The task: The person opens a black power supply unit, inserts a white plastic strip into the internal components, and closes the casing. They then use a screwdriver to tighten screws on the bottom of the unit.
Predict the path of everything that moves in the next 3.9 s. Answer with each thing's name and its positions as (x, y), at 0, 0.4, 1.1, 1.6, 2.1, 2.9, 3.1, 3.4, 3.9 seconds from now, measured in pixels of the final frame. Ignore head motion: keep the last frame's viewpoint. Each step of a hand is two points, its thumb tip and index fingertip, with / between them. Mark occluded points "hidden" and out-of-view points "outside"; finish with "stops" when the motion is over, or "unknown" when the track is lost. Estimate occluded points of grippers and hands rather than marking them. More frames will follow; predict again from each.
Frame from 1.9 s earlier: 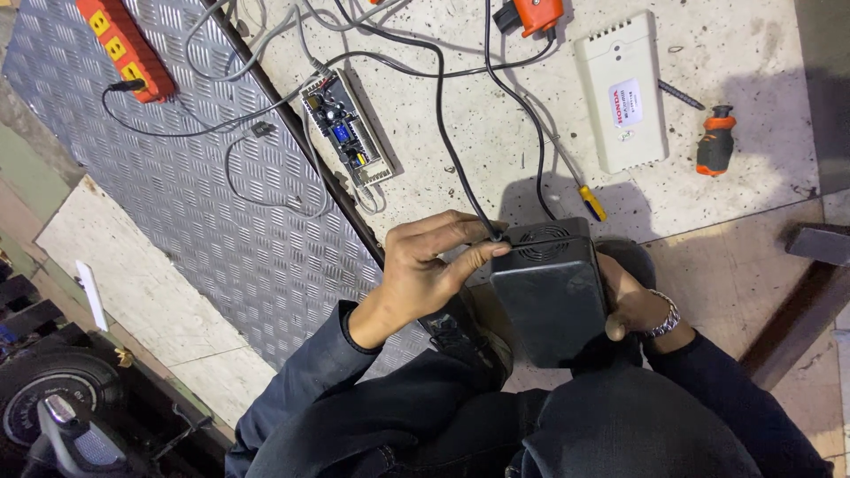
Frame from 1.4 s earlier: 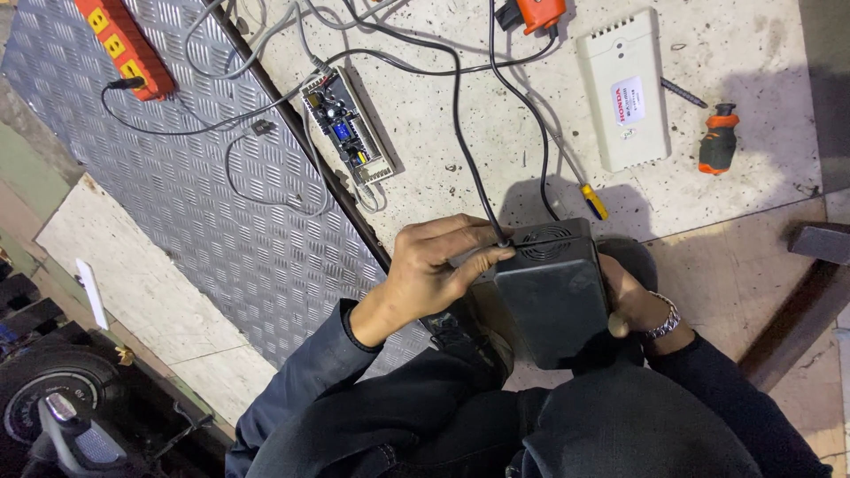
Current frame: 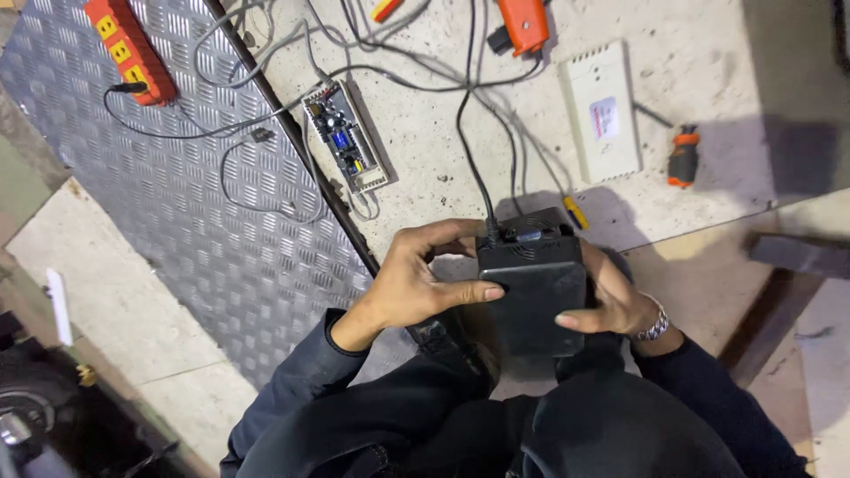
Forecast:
black power supply unit: (534, 289) (511, 265) (480, 277) (468, 265) (463, 181) (350, 132) (341, 135) (343, 134) (332, 132)
left hand: (502, 298)/(493, 231) (467, 253)/(449, 191) (397, 244)/(397, 227) (366, 225)/(400, 187) (366, 150)/(403, 91) (317, 175)/(375, 124) (315, 168)/(371, 121) (315, 170)/(374, 118) (322, 171)/(347, 114)
right hand: (559, 318)/(545, 244) (535, 263)/(517, 213) (526, 303)/(511, 226) (508, 252)/(501, 203) (462, 151)/(467, 141) (423, 241)/(439, 234) (415, 234)/(425, 241) (410, 235)/(416, 235) (416, 212)/(417, 227)

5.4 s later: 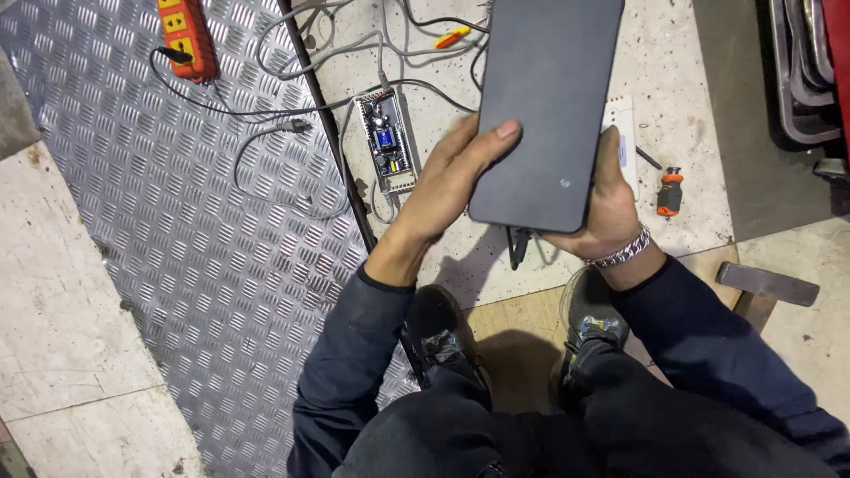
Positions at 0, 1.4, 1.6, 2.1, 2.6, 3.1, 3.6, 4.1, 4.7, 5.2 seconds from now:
black power supply unit: (547, 106) (597, 79) (597, 81) (581, 85) (581, 92) (576, 90) (590, 87) (599, 92) (616, 96) (591, 106)
left hand: (526, 126)/(506, 106) (554, 232)/(548, 219) (559, 222)/(560, 203) (540, 216)/(551, 204) (566, 233)/(517, 176) (601, 209)/(565, 131) (561, 235)/(501, 186) (564, 238)/(556, 215) (572, 232)/(562, 184) (592, 219)/(545, 131)
right hand: (615, 134)/(532, 115) (649, 118)/(589, 83) (639, 121)/(590, 87) (614, 137)/(577, 103) (627, 150)/(573, 113) (619, 154)/(550, 115) (651, 142)/(583, 107) (631, 145)/(585, 111) (687, 161)/(550, 90) (597, 171)/(554, 132)

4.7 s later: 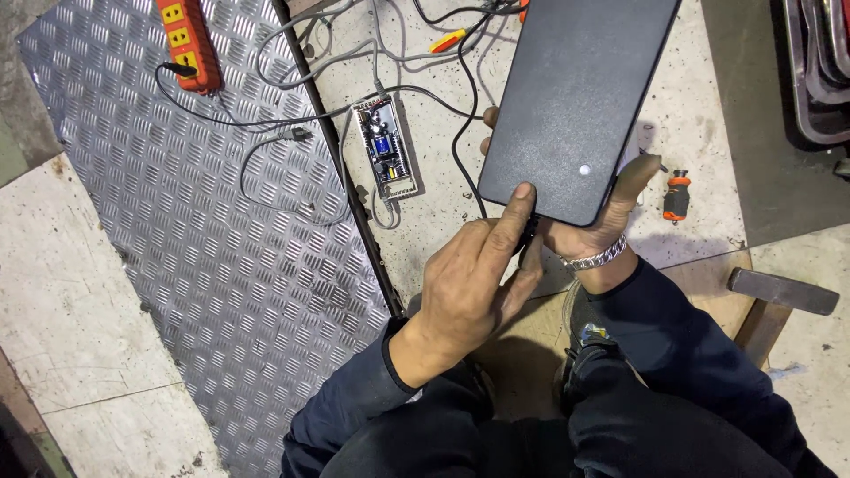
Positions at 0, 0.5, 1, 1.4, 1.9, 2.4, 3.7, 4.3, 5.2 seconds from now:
black power supply unit: (579, 104) (559, 114) (551, 135) (535, 147) (584, 222) (588, 265) (573, 279) (606, 214) (601, 192)
left hand: (540, 240)/(520, 195) (550, 229)/(502, 142) (538, 245)/(495, 161) (531, 242)/(481, 169) (550, 288)/(491, 201) (542, 314)/(530, 245) (554, 301)/(521, 238) (561, 300)/(519, 242) (538, 268)/(531, 236)
right hand: (655, 168)/(527, 98) (577, 177)/(538, 138) (566, 202)/(523, 158) (521, 207)/(519, 157) (584, 245)/(601, 186) (588, 311)/(577, 292) (588, 333)/(578, 285) (644, 244)/(614, 213) (625, 254)/(602, 224)

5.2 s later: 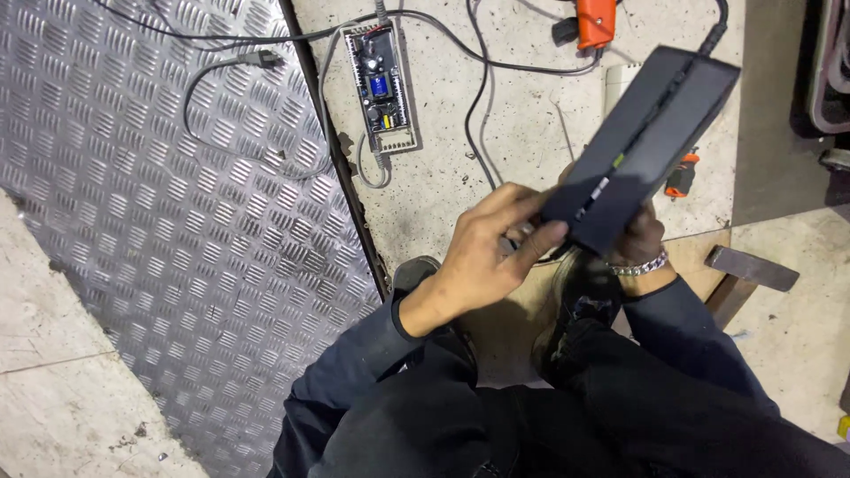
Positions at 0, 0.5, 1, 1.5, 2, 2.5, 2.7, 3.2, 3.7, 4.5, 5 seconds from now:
black power supply unit: (637, 149) (626, 111) (623, 103) (627, 102) (627, 117) (599, 175) (590, 187) (542, 175) (496, 163) (524, 183) (666, 206)
left hand: (570, 238)/(563, 199) (560, 200)/(541, 181) (547, 216)/(536, 206) (529, 201)/(536, 211) (577, 229)/(520, 171) (554, 256)/(522, 181) (590, 245)/(554, 161) (506, 173)/(498, 160) (435, 134)/(473, 152) (513, 159)/(487, 117) (488, 151)/(477, 141)
right hand: (635, 217)/(611, 181) (599, 145)/(606, 113) (597, 119)/(595, 108) (583, 136)/(590, 115) (595, 202)/(585, 147) (602, 195)/(612, 118) (576, 196)/(594, 117) (535, 201)/(555, 114) (554, 182)/(537, 140) (518, 245)/(526, 173) (684, 237)/(660, 201)

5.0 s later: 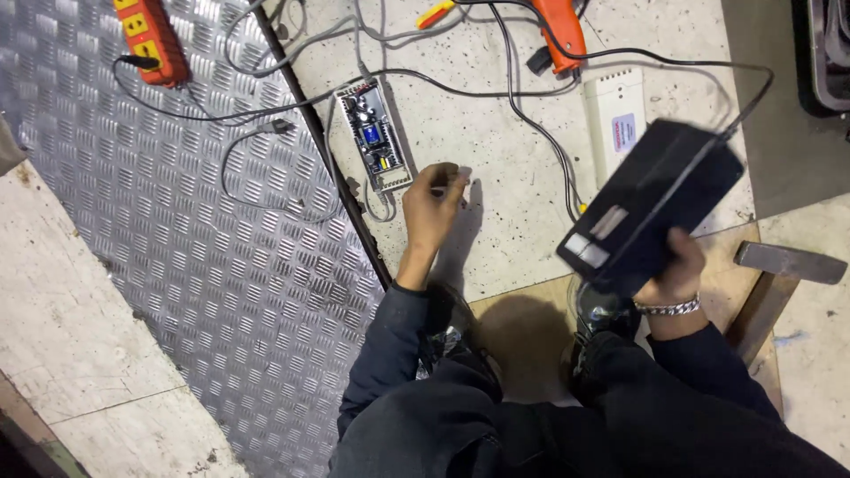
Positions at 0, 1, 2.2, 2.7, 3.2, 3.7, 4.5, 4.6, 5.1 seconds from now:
black power supply unit: (651, 206) (550, 216) (694, 191) (624, 197) (601, 185) (571, 185) (597, 184) (581, 191) (554, 204)
long yellow-handled screwdriver: (582, 207) (582, 207) (582, 207) (582, 207) (582, 207) (529, 206) (463, 204) (421, 212) (408, 229)
small silver screw: hidden (527, 189) (726, 184) (627, 189) (606, 166) (569, 168) (599, 168) (579, 178) (543, 194)
small silver screw: hidden hidden hidden hidden hidden (537, 221) (568, 226) (554, 229) (531, 243)
left hand: (466, 177)/(457, 169) (526, 208)/(523, 200) (521, 193)/(524, 184) (578, 178)/(553, 184) (494, 188)/(486, 177) (533, 229)/(533, 218) (458, 222)/(448, 207) (416, 219)/(409, 211) (381, 236)/(373, 224)
right hand: (673, 233)/(646, 202) (535, 232)/(560, 191) (702, 212)/(691, 185) (620, 215)/(640, 184) (603, 204)/(615, 176) (568, 203)/(581, 179) (595, 206)/(614, 175) (577, 217)/(599, 182) (546, 231)/(573, 188)

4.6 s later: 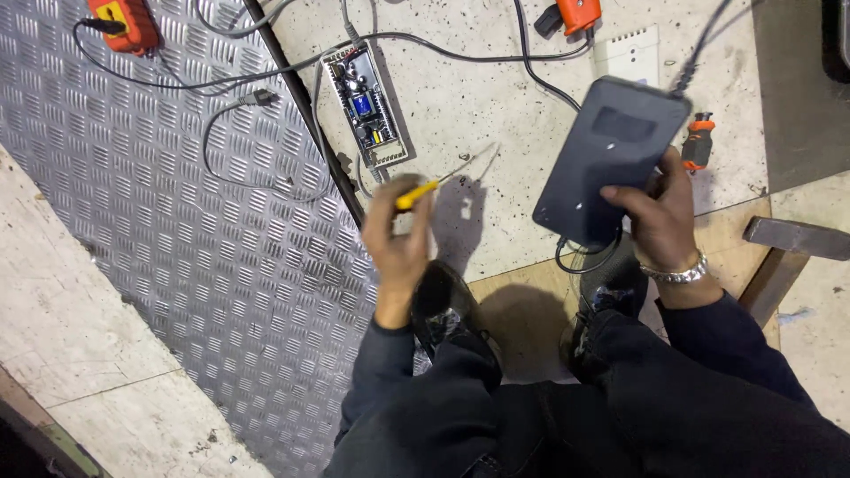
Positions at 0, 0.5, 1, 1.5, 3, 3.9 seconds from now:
black power supply unit: (612, 162) (582, 178) (577, 183) (583, 179) (569, 176) (571, 177)
long yellow-handled screwdriver: (433, 186) (420, 207) (424, 206) (457, 238) (470, 220) (476, 211)
small silver screw: (611, 147) (570, 166) (565, 173) (569, 165) hidden hidden
small silver screw: (579, 204) (553, 221) (550, 227) (550, 219) (540, 216) (543, 215)
left hand: (427, 194)/(420, 185) (388, 216)/(380, 202) (392, 214)/(384, 202) (448, 254)/(423, 247) (461, 238)/(451, 232) (463, 228)/(461, 230)
right hand: (606, 192)/(634, 152) (571, 208)/(604, 159) (568, 210)/(600, 159) (568, 202)/(604, 159) (553, 201)/(593, 158) (556, 200)/(593, 160)

